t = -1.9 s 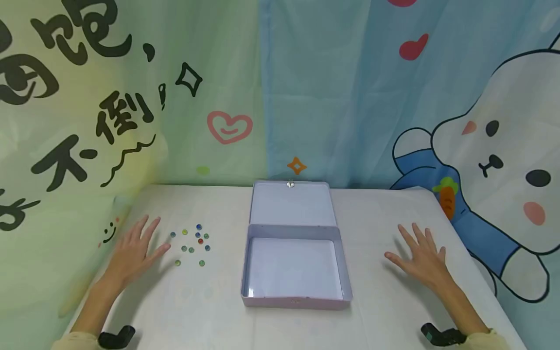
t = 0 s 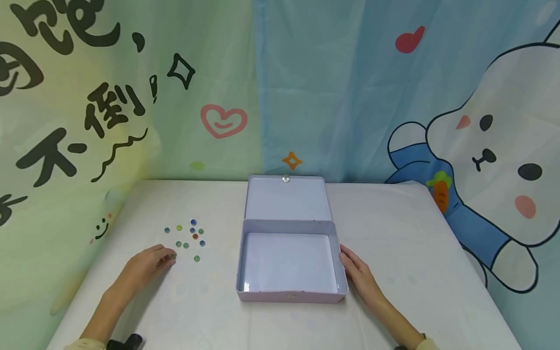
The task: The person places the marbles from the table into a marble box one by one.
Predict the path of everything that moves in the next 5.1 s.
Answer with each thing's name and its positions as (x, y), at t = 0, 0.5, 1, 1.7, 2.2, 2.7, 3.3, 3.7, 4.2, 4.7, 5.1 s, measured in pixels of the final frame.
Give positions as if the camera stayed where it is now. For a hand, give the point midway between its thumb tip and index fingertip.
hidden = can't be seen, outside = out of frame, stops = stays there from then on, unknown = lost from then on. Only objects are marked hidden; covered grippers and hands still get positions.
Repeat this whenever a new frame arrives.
light green glass marble: (173, 257) (183, 248) (220, 230) (295, 225) (320, 236) (319, 253) (318, 259) (317, 259) (295, 269) stops
left hand: (184, 257) (194, 248) (230, 233) (300, 228) (325, 236) (326, 250) (325, 258) (327, 257) (326, 228) (259, 215) (202, 214)

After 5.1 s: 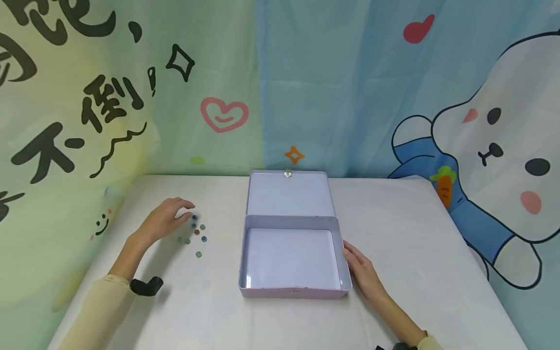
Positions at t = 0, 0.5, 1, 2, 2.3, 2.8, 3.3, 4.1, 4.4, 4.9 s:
dark blue glass marble: (194, 218) (195, 217) (194, 218) (198, 213) (218, 208) (264, 211) (302, 224) hidden hidden hidden
left hand: (203, 210) (207, 218) (207, 217) (211, 213) (229, 207) (272, 211) (309, 223) (326, 246) (323, 247) (321, 251)

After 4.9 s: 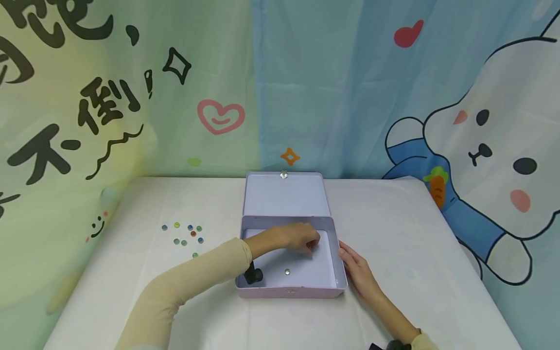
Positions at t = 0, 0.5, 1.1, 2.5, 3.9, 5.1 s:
green glass marble: (177, 241) (177, 241) (177, 241) (177, 240) (194, 227) (305, 225)
left hand: (317, 251) (315, 252) (295, 217) (188, 241) (205, 227) (312, 229)

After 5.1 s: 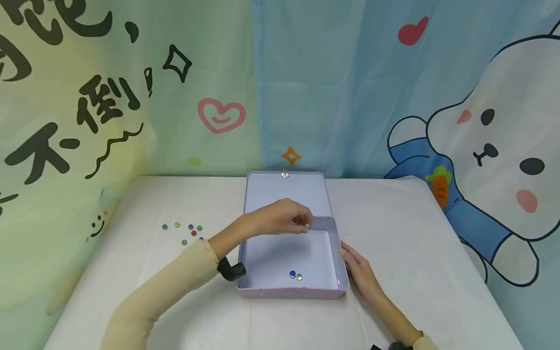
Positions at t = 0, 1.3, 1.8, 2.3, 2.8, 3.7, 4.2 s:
green glass marble: (307, 227) (312, 254) (310, 259) (302, 275) stops
left hand: (314, 229) (318, 255) (320, 252) (298, 217) (231, 211) (176, 227) (175, 226)

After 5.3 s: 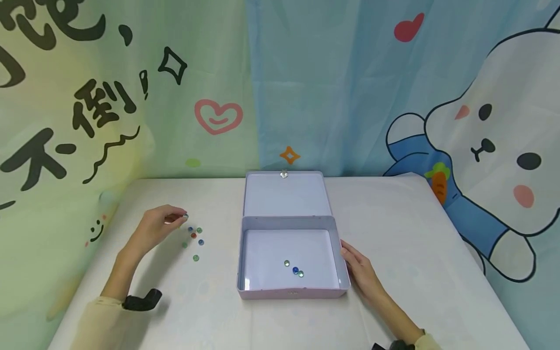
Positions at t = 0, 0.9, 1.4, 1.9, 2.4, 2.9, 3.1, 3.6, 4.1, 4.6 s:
light blue glass marble: (185, 216) (268, 229) (305, 240) (314, 250) (313, 254) (311, 254) (311, 254) (300, 269) stops
left hand: (197, 218) (276, 230) (311, 240) (319, 250) (318, 252) (316, 253) (317, 251) (318, 214) (237, 196) (183, 219)

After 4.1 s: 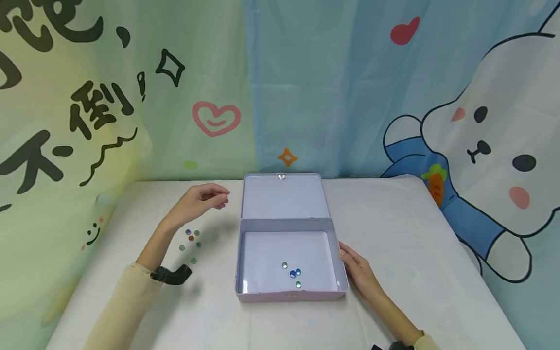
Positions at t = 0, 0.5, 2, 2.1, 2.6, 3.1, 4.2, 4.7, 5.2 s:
yellow glass marble: (174, 229) (174, 229) (173, 230) (173, 230) (173, 228) (208, 210) (297, 230) (319, 253) (320, 255)
left hand: (235, 198) (181, 220) (184, 229) (184, 228) (183, 225) (218, 211) (303, 231) (323, 253) (326, 254)

